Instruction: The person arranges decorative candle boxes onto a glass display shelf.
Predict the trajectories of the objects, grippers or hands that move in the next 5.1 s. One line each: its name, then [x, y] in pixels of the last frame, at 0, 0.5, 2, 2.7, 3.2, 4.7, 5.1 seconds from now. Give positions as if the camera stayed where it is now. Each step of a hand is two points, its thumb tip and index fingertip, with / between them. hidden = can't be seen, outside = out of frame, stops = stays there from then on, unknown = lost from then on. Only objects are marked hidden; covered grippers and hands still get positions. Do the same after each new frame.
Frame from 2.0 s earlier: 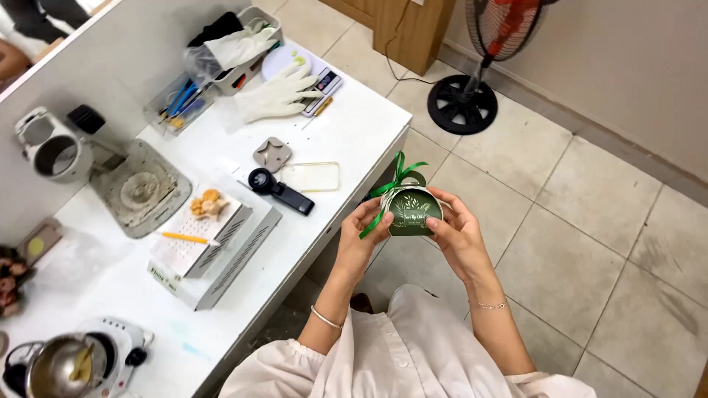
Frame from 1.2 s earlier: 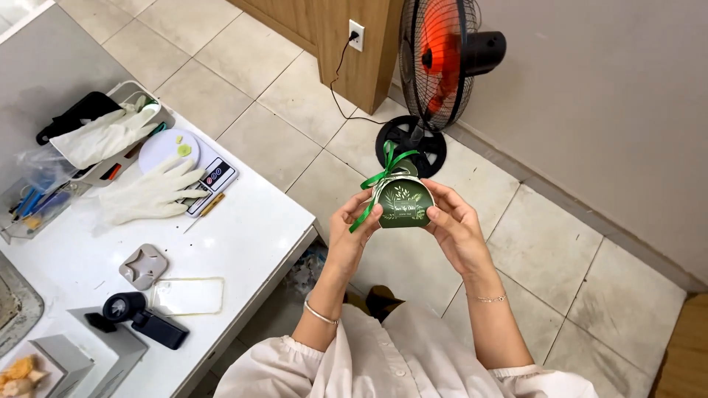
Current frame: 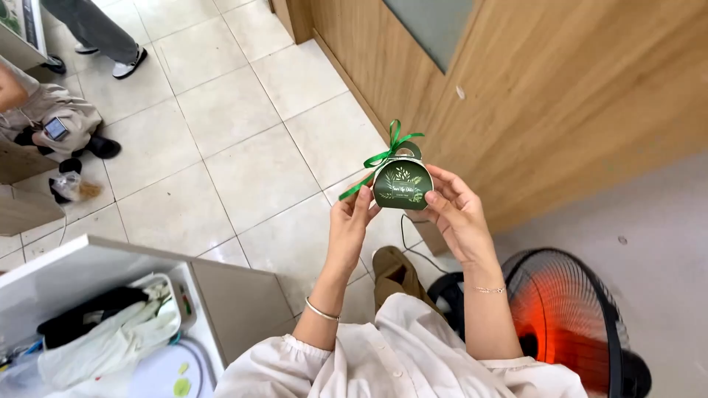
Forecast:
green leaf-print candle box with ribbon: [402, 181] [357, 15] outside outside outside outside outside
left hand: [365, 188]/[374, 175] [337, 38]/[335, 37] outside outside outside outside outside
right hand: [430, 192]/[427, 168] [380, 27]/[377, 19] outside outside outside outside outside

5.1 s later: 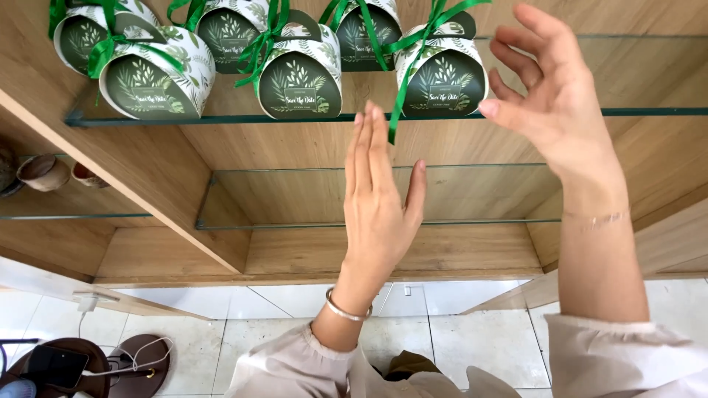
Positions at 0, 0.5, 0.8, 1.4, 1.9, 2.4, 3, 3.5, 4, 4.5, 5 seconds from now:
left hand: [418, 161]/[376, 110] [523, 312]/[518, 268] [561, 370]/[564, 335] outside outside outside outside outside outside outside outside
right hand: [482, 113]/[519, 12] [566, 310]/[588, 292] outside outside outside outside outside outside outside outside outside

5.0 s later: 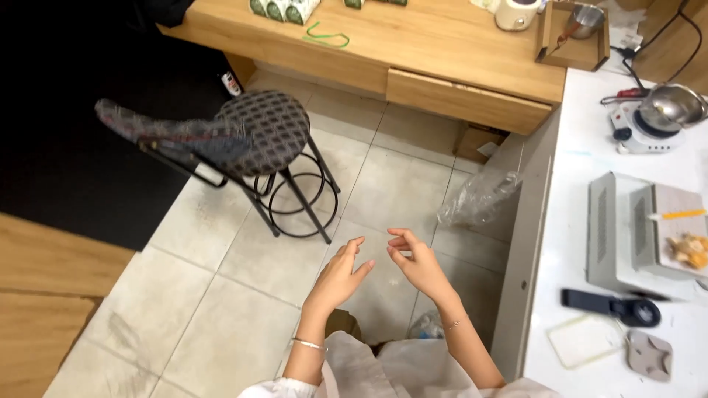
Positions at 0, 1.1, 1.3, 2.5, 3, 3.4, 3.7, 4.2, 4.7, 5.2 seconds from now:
green leaf-print candle box with ribbon: [354, 3] [354, 3] [354, 3] outside outside outside [492, 22] [523, 109] [537, 210] [514, 366]
left hand: [373, 262]/[360, 238] [356, 44]/[346, 41] [357, 37]/[345, 33] outside outside outside [480, 5]/[494, 19] [524, 88]/[532, 106] [560, 184]/[556, 212] [551, 345]/[547, 379]
right hand: [390, 248]/[390, 231] [396, 27]/[395, 24] [390, 9]/[391, 4] outside outside outside [483, 18]/[516, 24] [513, 101]/[535, 124] [520, 187]/[536, 231] [499, 347]/outside

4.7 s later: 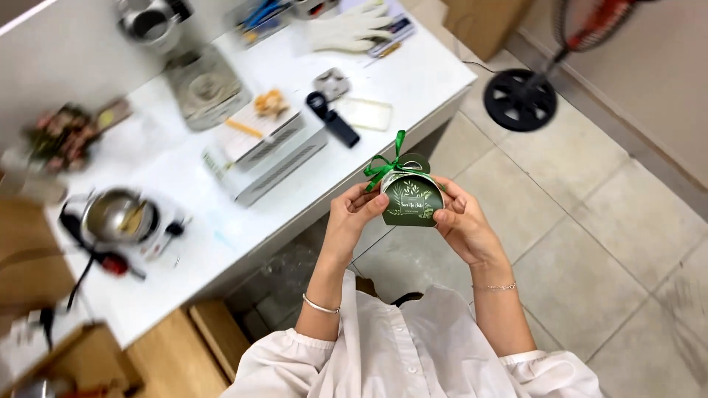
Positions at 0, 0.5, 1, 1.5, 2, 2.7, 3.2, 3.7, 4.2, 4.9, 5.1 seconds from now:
green leaf-print candle box with ribbon: [410, 193] [530, 94] outside outside outside outside outside outside outside outside outside
left hand: [383, 199]/[385, 186] [505, 94]/[497, 88] outside outside outside outside outside outside outside outside outside
right hand: [435, 215]/[424, 179] [553, 109]/[544, 84] outside outside outside outside outside outside outside outside outside

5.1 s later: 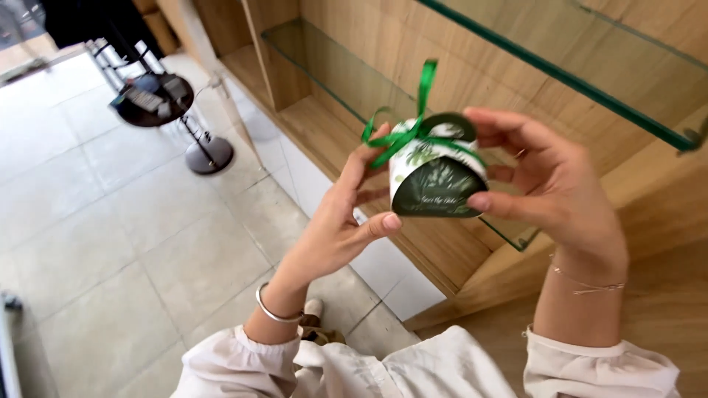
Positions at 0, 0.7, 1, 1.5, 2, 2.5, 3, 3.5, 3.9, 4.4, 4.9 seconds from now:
green leaf-print candle box with ribbon: [436, 171] outside outside outside outside outside hidden hidden hidden hidden hidden
left hand: [404, 213]/[382, 128] outside outside outside outside outside [445, 365]/[475, 355] outside outside outside unknown
right hand: [472, 204]/[472, 119] outside outside outside outside [511, 20]/outside outside outside outside outside unknown

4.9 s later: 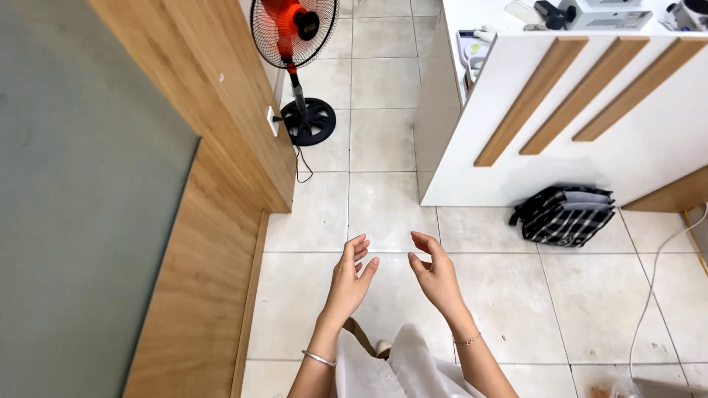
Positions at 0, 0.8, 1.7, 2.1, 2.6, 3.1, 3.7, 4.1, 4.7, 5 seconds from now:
left hand: [376, 260]/[363, 237] [365, 56]/[360, 46] outside outside outside outside outside outside outside outside
right hand: [409, 254]/[412, 234] [386, 58]/[392, 49] outside outside outside outside outside outside outside outside

